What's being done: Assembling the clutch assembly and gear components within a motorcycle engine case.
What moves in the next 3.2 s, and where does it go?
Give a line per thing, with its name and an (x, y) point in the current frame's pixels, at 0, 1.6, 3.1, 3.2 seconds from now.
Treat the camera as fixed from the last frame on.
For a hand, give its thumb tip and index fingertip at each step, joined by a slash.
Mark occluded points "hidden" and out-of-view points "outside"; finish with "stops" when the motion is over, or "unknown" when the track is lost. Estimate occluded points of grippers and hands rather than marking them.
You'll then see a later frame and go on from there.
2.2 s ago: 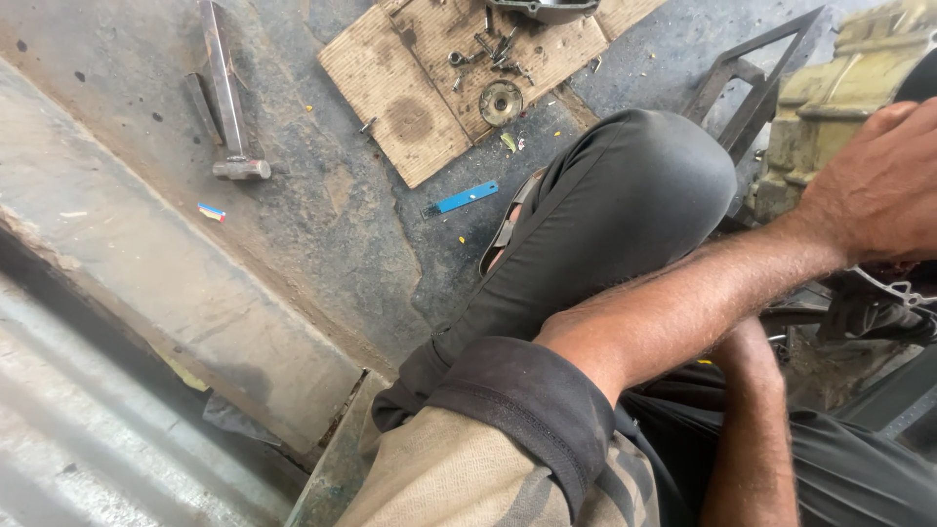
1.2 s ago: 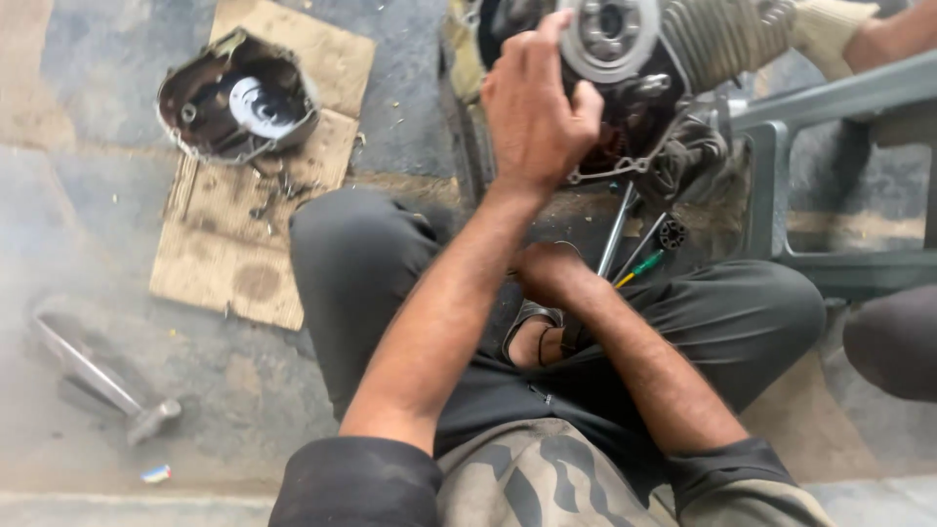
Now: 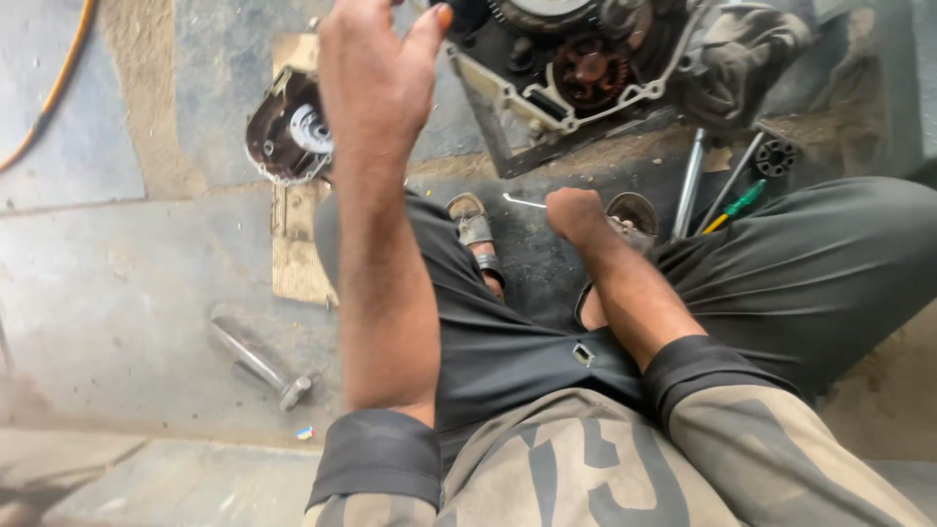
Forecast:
round flanged metal rotor with hub: hidden (163, 244) (751, 313) (731, 309)
thin silver wrench: (539, 205) hidden (501, 303) (501, 303)
left hand: (441, 10)/outside (103, 245)/(118, 243) (695, 389)/(655, 290) (697, 378)/(660, 292)
right hand: (556, 209)/(556, 212) (560, 229)/(559, 214) (728, 256)/(686, 247) (717, 256)/(676, 246)

